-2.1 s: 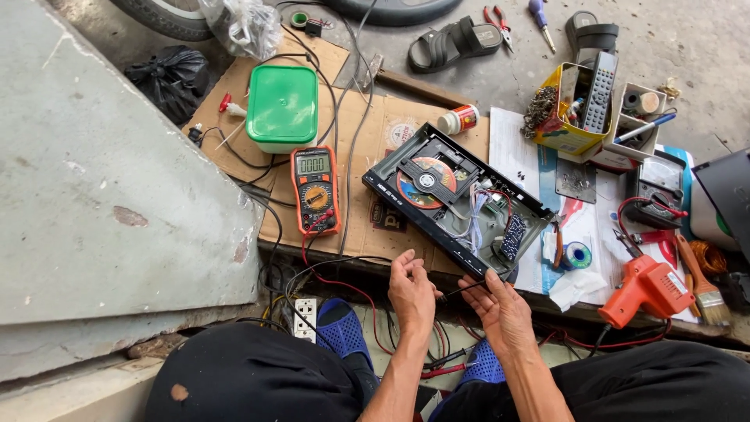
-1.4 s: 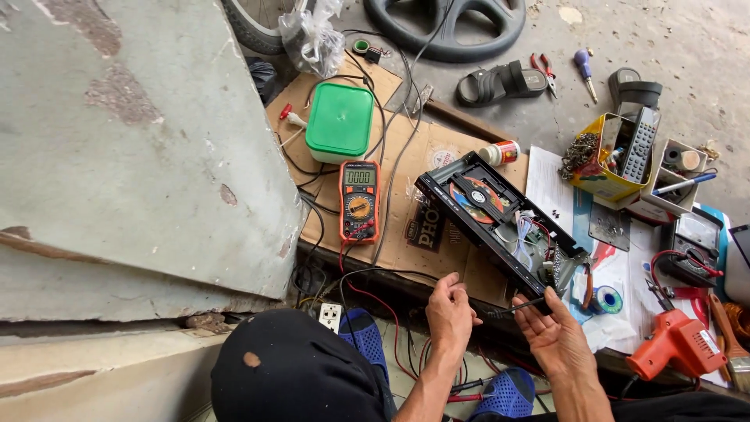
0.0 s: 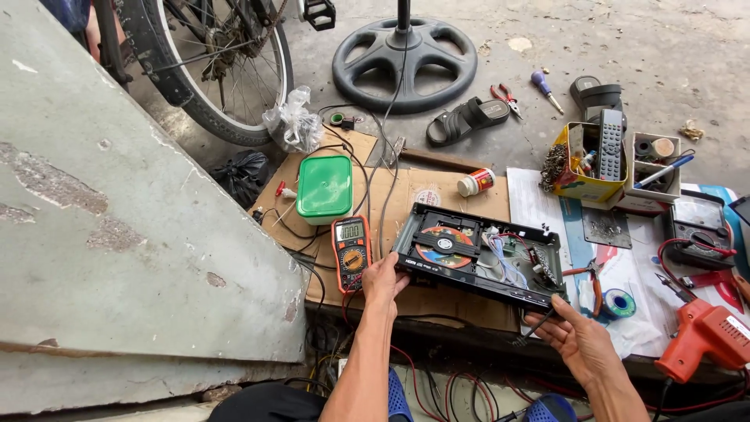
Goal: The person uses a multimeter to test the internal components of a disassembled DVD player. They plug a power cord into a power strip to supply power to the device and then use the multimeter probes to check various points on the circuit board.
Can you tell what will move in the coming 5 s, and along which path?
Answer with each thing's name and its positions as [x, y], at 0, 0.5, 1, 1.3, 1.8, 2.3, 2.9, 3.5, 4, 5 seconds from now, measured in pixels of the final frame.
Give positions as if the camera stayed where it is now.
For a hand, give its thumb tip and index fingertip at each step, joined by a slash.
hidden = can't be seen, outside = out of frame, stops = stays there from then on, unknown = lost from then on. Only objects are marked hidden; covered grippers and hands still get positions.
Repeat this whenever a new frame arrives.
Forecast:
left hand: [396, 254]/[396, 255] [392, 284]/[393, 285] [391, 291]/[389, 291] [391, 291]/[390, 291] [393, 291]/[390, 289] [390, 285]/[388, 285] [385, 286]/[392, 286] [398, 284]/[391, 286] [401, 277]/[392, 280] [402, 278]/[393, 280]

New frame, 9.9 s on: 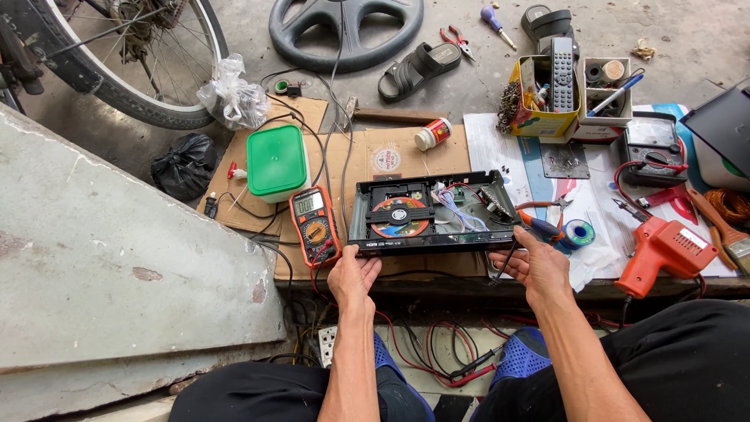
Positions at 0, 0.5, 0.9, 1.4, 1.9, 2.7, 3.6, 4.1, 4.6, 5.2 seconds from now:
black power cord: [503, 266] [504, 267] [503, 268] [495, 275] [480, 279] [379, 276] [381, 288] [377, 292] [408, 278] [408, 278]
left hand: [358, 244]/[359, 249] [358, 244]/[359, 248] [359, 245]/[360, 249] [360, 250]/[360, 255] [346, 251]/[347, 258] outside/[296, 415] [342, 391]/[353, 384] [341, 388]/[348, 383] [290, 381]/[295, 350] [494, 264]/[481, 296]
right hand: [513, 227]/[521, 238] [513, 227]/[522, 239] [514, 228]/[520, 240] [509, 238]/[511, 248] [495, 242]/[498, 246] [491, 246]/[492, 266] [484, 246]/[474, 265] [498, 248]/[503, 256] [500, 255]/[496, 263] [537, 249]/[519, 257]

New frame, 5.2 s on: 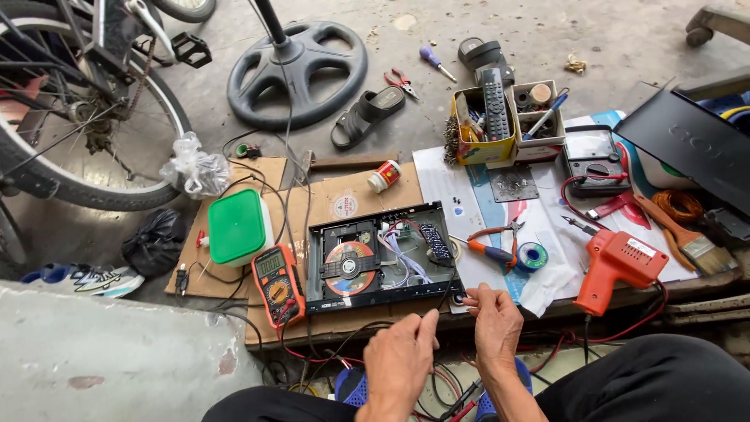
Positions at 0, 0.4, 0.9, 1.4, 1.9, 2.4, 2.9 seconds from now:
black power cord: [373, 325] [441, 311] [402, 241] [389, 287] [451, 234] [511, 204] [467, 272]
left hand: [434, 311]/[428, 346] [447, 321]/[435, 312] [405, 257]/[408, 267] [387, 205]/[395, 216] [375, 202]/[377, 206] [355, 207]/[366, 212] [412, 209]/[407, 223]
right hand: [484, 285]/[470, 295] [477, 290]/[478, 289] [475, 283]/[470, 285] [387, 378]/[377, 375] [570, 297]/[555, 279] [646, 197]/[644, 211] [453, 239]/[442, 211]

